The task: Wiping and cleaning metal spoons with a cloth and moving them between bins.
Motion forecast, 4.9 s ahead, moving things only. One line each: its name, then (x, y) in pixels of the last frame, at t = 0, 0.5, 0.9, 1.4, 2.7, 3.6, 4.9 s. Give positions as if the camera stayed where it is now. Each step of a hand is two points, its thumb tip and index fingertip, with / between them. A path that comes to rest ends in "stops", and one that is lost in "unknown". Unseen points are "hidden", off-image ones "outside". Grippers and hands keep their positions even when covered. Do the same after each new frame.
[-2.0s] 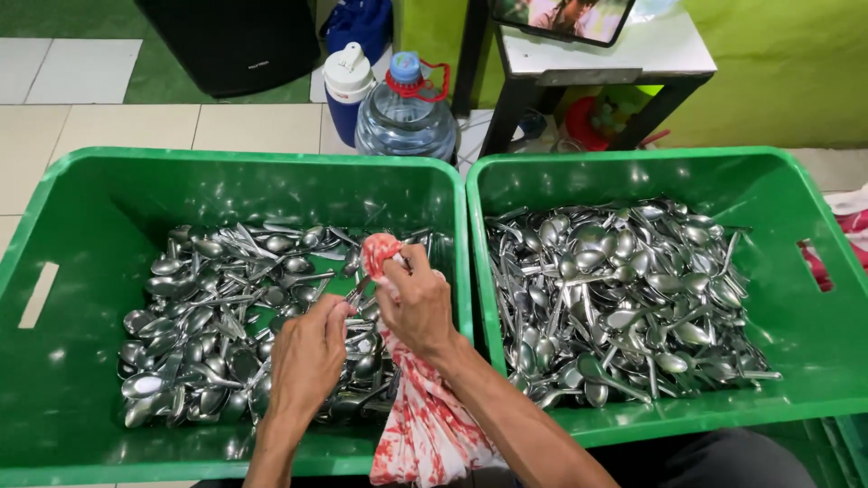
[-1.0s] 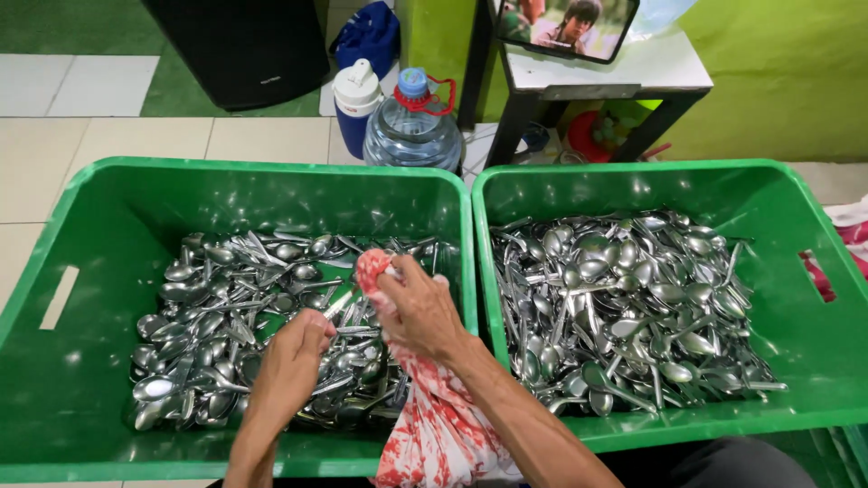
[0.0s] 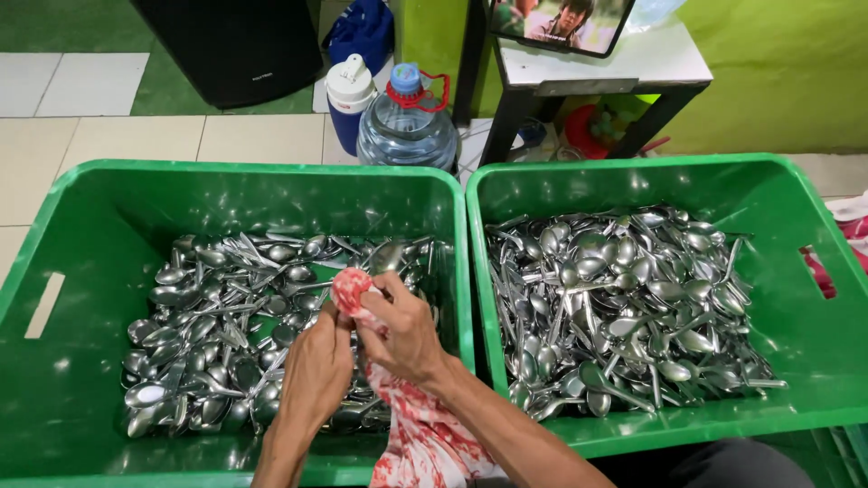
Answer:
red and white patterned cloth: (420, 413) (422, 416) (426, 399) (420, 410) (427, 376) (425, 381) (419, 405)
metal spoon: (374, 271) (369, 283) (364, 292) (376, 248) (328, 299) (337, 243) hidden
left hand: (343, 318)/(348, 320) (322, 331)/(337, 327) (331, 315)/(348, 324) (342, 308)/(354, 326) (297, 307)/(305, 320) (378, 295)/(355, 262) (344, 318)/(340, 312)
right hand: (368, 309)/(359, 301) (369, 296)/(362, 292) (412, 260)/(412, 257) (370, 298)/(369, 296) (386, 281)/(395, 292) (393, 262)/(385, 268) (385, 286)/(388, 286)

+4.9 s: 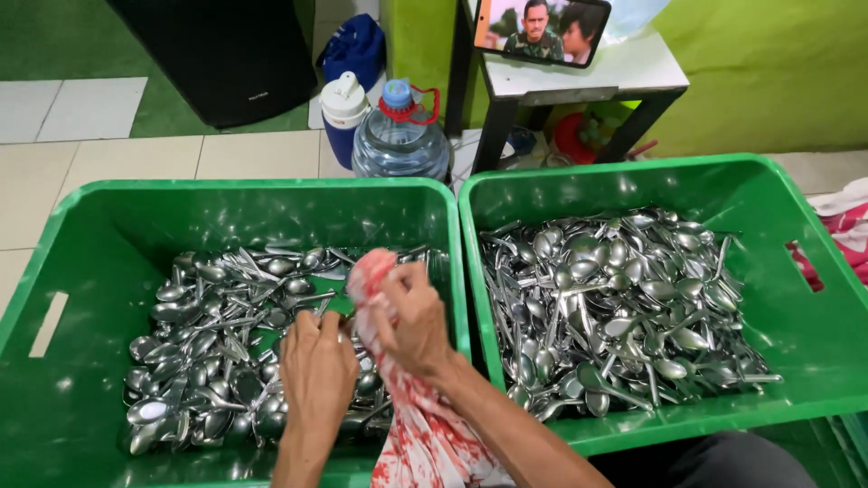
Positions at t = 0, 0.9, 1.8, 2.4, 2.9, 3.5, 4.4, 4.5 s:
red and white patterned cloth: (418, 413) (419, 409) (410, 387) (419, 400) (415, 368) (391, 411) (423, 424) (415, 414)
metal spoon: hidden (356, 309) (351, 313) (348, 316) (298, 352) (334, 308) (383, 247) (377, 245)
left hand: (342, 330)/(338, 325) (350, 332)/(355, 333) (367, 332)/(371, 348) (319, 325)/(321, 320) (253, 297)/(279, 335) (309, 286)/(315, 331) (375, 328)/(375, 321) (371, 314)/(373, 317)
right hand: (382, 297)/(384, 297) (383, 278)/(378, 281) (377, 284)/(382, 285) (390, 275)/(393, 282) (417, 256)/(394, 259) (336, 332)/(319, 335) (395, 297)/(384, 298) (392, 300)/(382, 305)

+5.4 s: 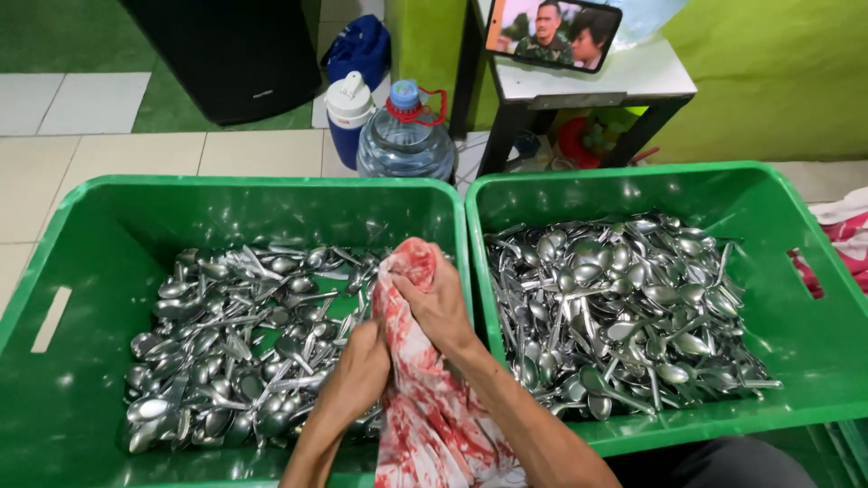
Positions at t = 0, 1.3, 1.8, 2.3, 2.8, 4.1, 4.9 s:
red and white patterned cloth: (427, 386) (392, 328) (406, 359) (407, 358) (405, 360) (425, 368) (421, 363)
left hand: (398, 315)/(397, 353) (538, 257)/(543, 235) unknown
right hand: (394, 270)/(400, 256) (452, 247)/(417, 264) (450, 347)/(424, 354) (410, 273)/(388, 280) (403, 272)/(388, 275) (422, 273)/(413, 260) (416, 271)/(403, 262)

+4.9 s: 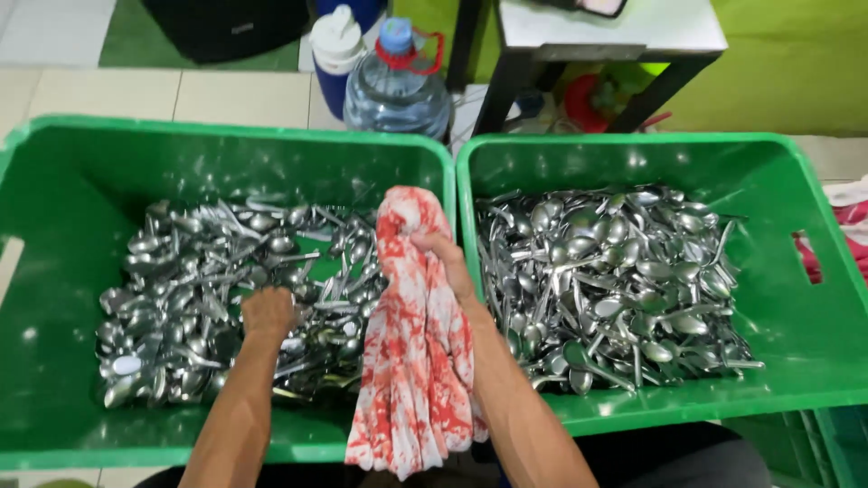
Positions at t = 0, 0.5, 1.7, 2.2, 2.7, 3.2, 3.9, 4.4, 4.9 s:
red and white patterned cloth: (414, 339) (411, 343) (419, 352) (459, 377) (445, 363) (428, 385) (436, 388) (431, 376) (432, 366)
metal spoon: hidden hidden (339, 261) (319, 253) (331, 248) (335, 278) (336, 275) (354, 277) (341, 255)
left hand: (290, 305)/(281, 309) (301, 298)/(291, 293) (328, 293)/(342, 293) (309, 288)/(320, 287) (316, 285)/(331, 283) (328, 291)/(346, 302) (326, 286)/(341, 305) (346, 301)/(349, 316) (329, 290)/(337, 297)
right hand: (412, 245)/(398, 234) (407, 251)/(390, 239) (395, 260)/(404, 263) (460, 349)/(444, 291) (386, 234)/(401, 191) (342, 263)/(339, 232) (354, 269)/(360, 231) (383, 240)/(386, 226) (386, 242)/(404, 219)

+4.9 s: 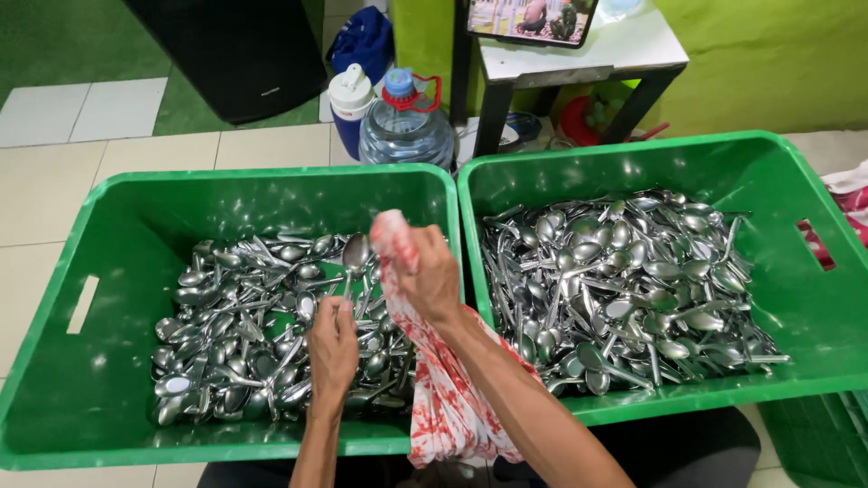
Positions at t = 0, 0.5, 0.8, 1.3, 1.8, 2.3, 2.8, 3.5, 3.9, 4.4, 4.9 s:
red and white patterned cloth: (441, 373) (445, 389) (445, 389) (440, 378) (444, 367) (452, 398) (454, 402) (446, 365) (442, 365) (455, 398) (449, 394)
metal spoon: (351, 274) (366, 285) (367, 286) (368, 277) (380, 282) (374, 263) (366, 284) (365, 296) (360, 287) (349, 265) (342, 282)
left hand: (342, 307)/(350, 313) (356, 312)/(362, 314) (359, 314)/(366, 319) (353, 307)/(361, 312) (360, 322)/(373, 328) (338, 325)/(348, 319) (340, 313)/(358, 329) (335, 310)/(358, 338) (361, 330)/(366, 352) (344, 328)/(346, 344) (337, 313)/(346, 334)
right hand: (391, 259)/(406, 236) (389, 259)/(398, 245) (391, 251)/(398, 241) (403, 252)/(410, 229) (415, 236)/(419, 231) (343, 331)/(336, 299) (367, 279)/(369, 249) (414, 253)/(411, 241) (424, 251)/(429, 220) (346, 332)/(331, 307) (381, 263)/(380, 261)

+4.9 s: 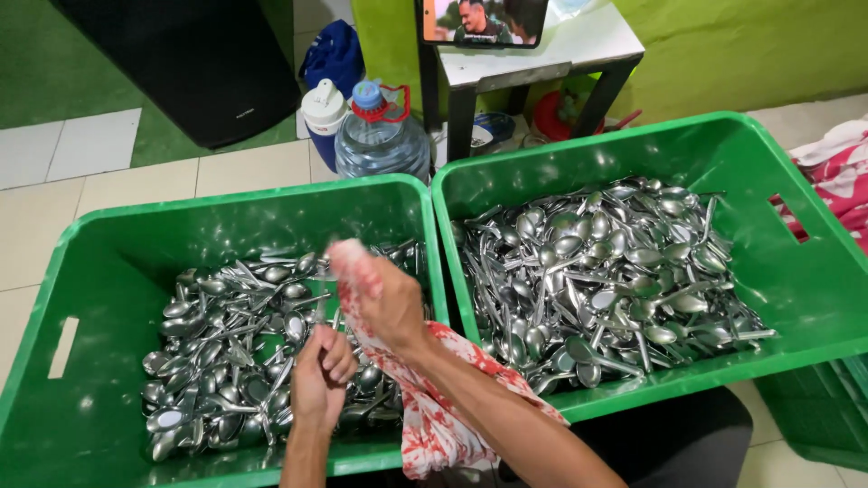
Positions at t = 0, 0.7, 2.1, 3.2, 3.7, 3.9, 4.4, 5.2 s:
metal spoon: (323, 298) (345, 271) hidden (326, 357) (333, 347) (335, 331) (328, 361) (333, 318)
left hand: (320, 329)/(331, 350) (368, 340)/(363, 382) (266, 362)/(290, 334) (322, 363)/(322, 359) (331, 364)/(324, 358) (317, 351)/(341, 360) (331, 362)/(342, 364) (335, 336)/(350, 335)
right hand: (358, 276)/(357, 274) (342, 294)/(333, 291) (336, 319)/(334, 330) (332, 332)/(338, 344) (335, 318)/(342, 311) (356, 290)/(355, 282) (328, 334)/(314, 315) (334, 300)/(332, 286)

